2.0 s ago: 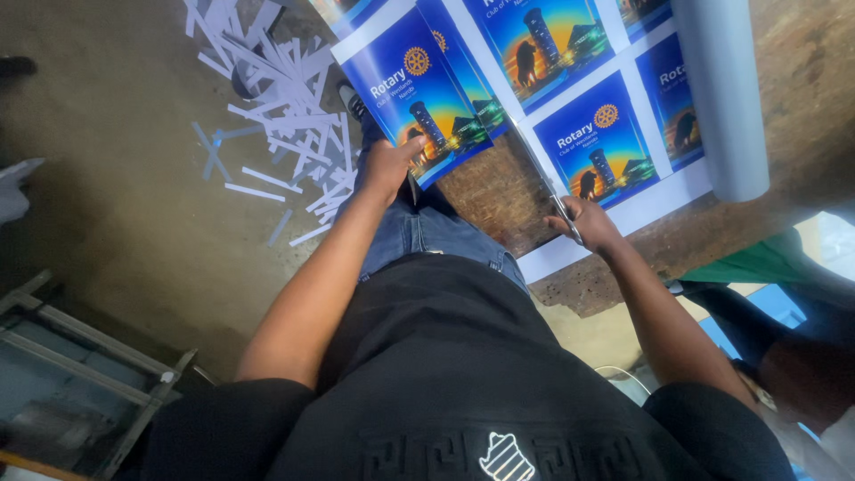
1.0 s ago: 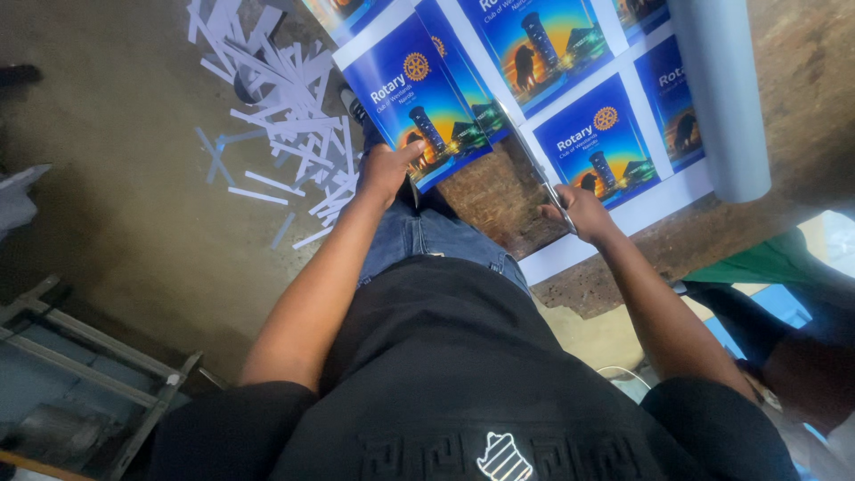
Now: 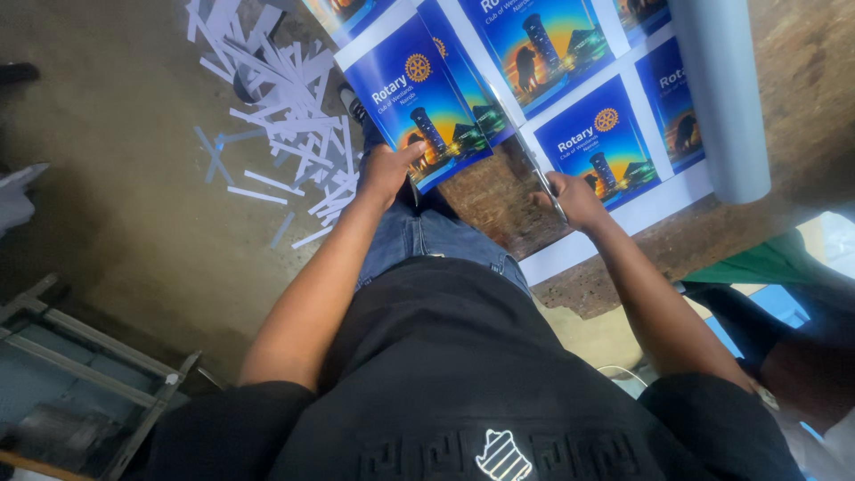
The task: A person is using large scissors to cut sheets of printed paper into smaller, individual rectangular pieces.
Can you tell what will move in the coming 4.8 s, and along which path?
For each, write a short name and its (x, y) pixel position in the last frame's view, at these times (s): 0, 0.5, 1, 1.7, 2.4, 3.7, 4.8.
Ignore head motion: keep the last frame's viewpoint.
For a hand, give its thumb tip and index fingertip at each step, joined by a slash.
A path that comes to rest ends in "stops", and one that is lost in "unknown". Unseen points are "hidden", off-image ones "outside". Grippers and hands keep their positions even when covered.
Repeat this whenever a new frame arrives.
large metal scissors: (533, 162) (532, 162) (528, 149) (516, 133) (513, 127) (504, 112) (504, 106)
right hand: (530, 208)/(543, 204) (527, 207)/(540, 203) (524, 194)/(540, 191) (513, 178)/(529, 176) (509, 173)/(527, 172) (507, 160)/(516, 155) (510, 144)/(516, 145)

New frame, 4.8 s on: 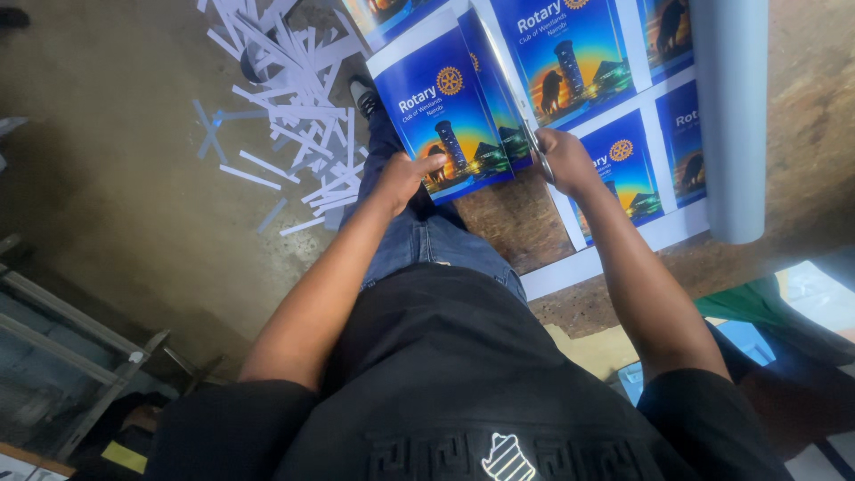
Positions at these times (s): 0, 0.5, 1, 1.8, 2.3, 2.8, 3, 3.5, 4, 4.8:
large metal scissors: (525, 123) (524, 120) (518, 113) (516, 99) (515, 111) (517, 112) (511, 99) (504, 92) stops
bunch of cut blue Rotary prints: (445, 110) (445, 107) (444, 109) (404, 40) outside outside stops
left hand: (459, 163)/(451, 168) (465, 162)/(453, 167) (467, 161)/(453, 169) (420, 122)/(401, 112) (354, 17)/(336, 28) (369, 29)/(352, 35) (365, 28)/(349, 31) (364, 26)/(350, 28) (371, 16)/(355, 22) (369, 24)/(355, 26)
right hand: (526, 161)/(531, 163) (530, 159)/(530, 158) (522, 144)/(527, 145) (514, 143)/(521, 143) (506, 153)/(521, 158) (505, 156)/(524, 163) (496, 144)/(514, 145) (494, 138)/(511, 136) stops

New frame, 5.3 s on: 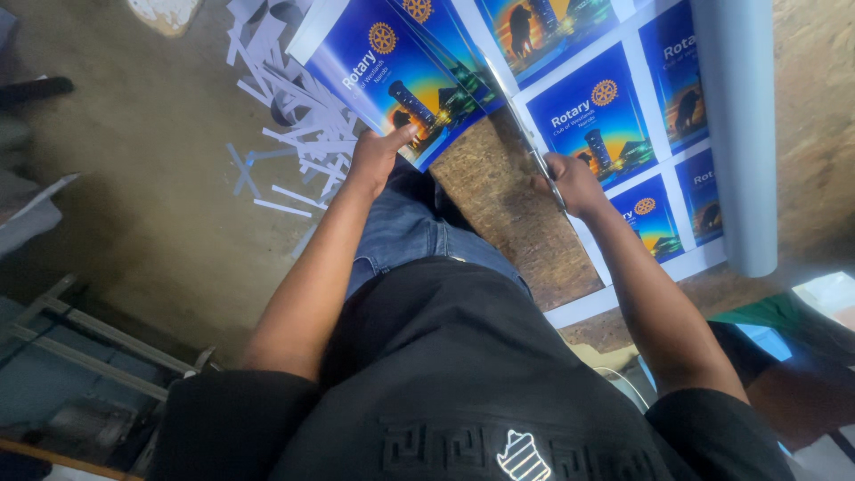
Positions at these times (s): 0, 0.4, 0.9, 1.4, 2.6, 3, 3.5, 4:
large metal scissors: (533, 150) (531, 149) (527, 137) (525, 136) (509, 107) (507, 99) (500, 90) (488, 69)
right hand: (527, 190)/(536, 184) (528, 191)/(540, 186) (519, 178)/(531, 172) (519, 179)/(534, 173) (492, 150)/(521, 152) (488, 143)/(519, 147) (479, 134)/(506, 133) (471, 115)/(500, 116)

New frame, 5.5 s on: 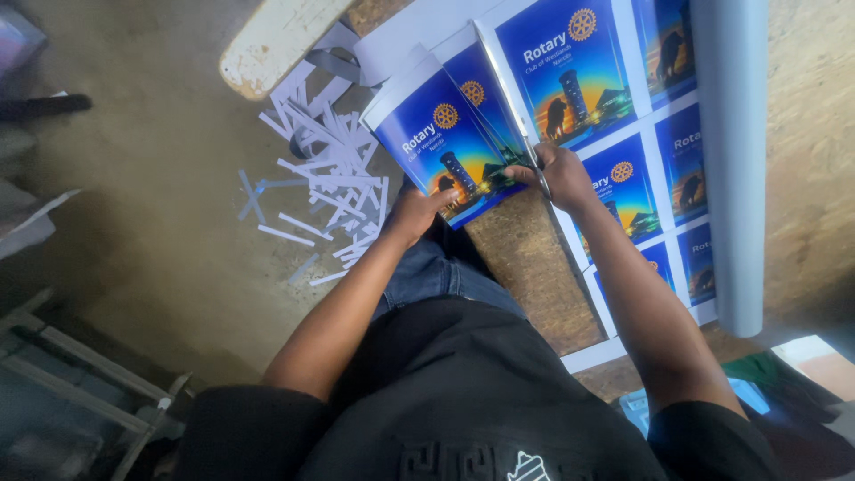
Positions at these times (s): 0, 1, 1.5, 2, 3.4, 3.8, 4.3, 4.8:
large metal scissors: (522, 134) (563, 278) (560, 292) (569, 282) (603, 301) (649, 291) (625, 308) (594, 331)
bunch of cut blue Rotary prints: (442, 142) (442, 149) (506, 172) (603, 302) outside stops
roll of printed Rotary sheet: (655, 180) (655, 180) (655, 180) (655, 180) (649, 178) (634, 162) (611, 181) (566, 217)
left hand: (469, 198)/(454, 181) (448, 217)/(429, 204) (424, 264)/(436, 233) (455, 260)/(458, 269) (517, 162)/(535, 129) (544, 184)/(565, 137) (497, 221)/(520, 178) (464, 248)/(477, 216)
right hand: (507, 180)/(531, 183) (542, 316)/(560, 319) (540, 324)/(547, 317) (546, 304)/(560, 295) (557, 325)/(573, 325) (611, 320)/(621, 322) (592, 340)/(613, 336) (558, 363)/(577, 359)

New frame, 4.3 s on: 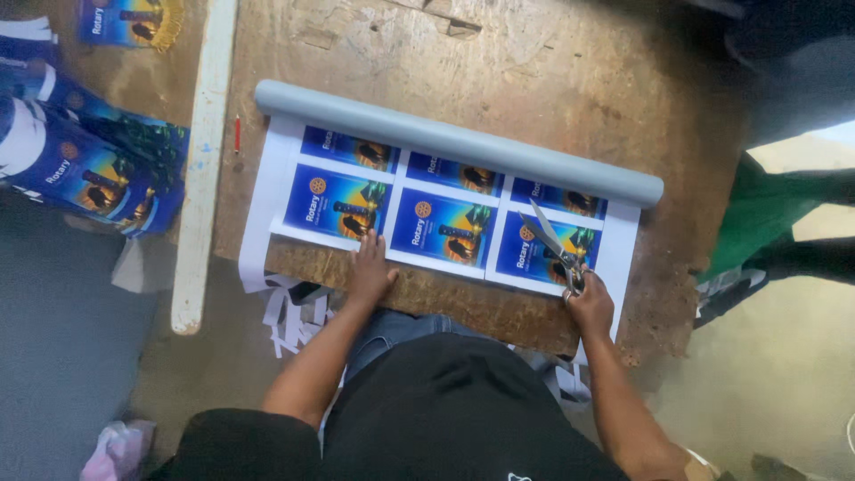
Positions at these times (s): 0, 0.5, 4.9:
large metal scissors: (558, 251) (563, 288) (560, 292)
roll of printed Rotary sheet: (450, 196) (452, 239) (470, 174)
left hand: (400, 277)/(384, 243) (395, 312)/(386, 286) (373, 295)/(370, 284)
right hand: (568, 295)/(580, 277) (566, 337)/(581, 322) (554, 323)/(566, 328)

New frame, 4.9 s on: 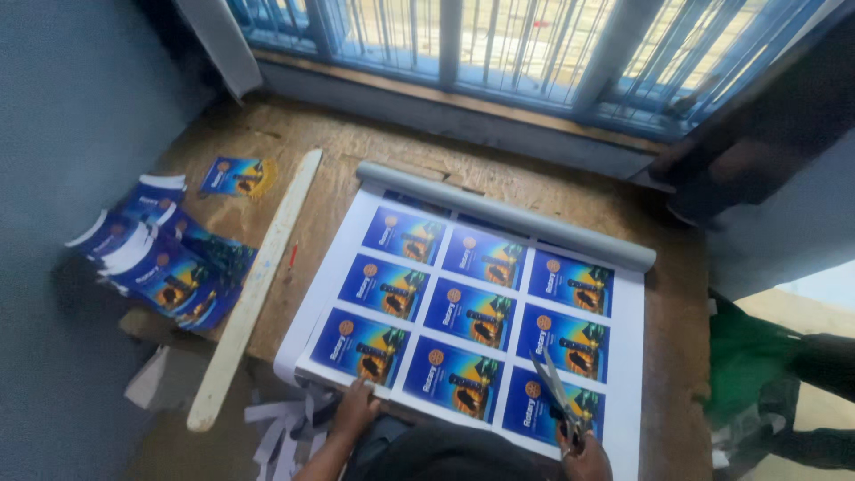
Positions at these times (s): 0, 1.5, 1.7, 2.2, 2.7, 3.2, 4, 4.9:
large metal scissors: (561, 405) (512, 351) stops
long white wooden plank: (262, 281) (262, 281) (269, 253) (249, 289) (276, 341) (310, 318) (332, 293) (346, 244)
left hand: (381, 406)/(379, 395) (263, 362)/(234, 338) (250, 379)/(221, 348) (209, 441)/(192, 400) (228, 479)/(217, 432) (287, 438)/(269, 398) (294, 357)/(303, 332) (279, 400)/(294, 370)
right hand: (560, 440)/(573, 450) (372, 474)/(384, 468) (382, 474)/(398, 469) outside outside outside (268, 450)/(273, 444) (315, 376)/(317, 384)

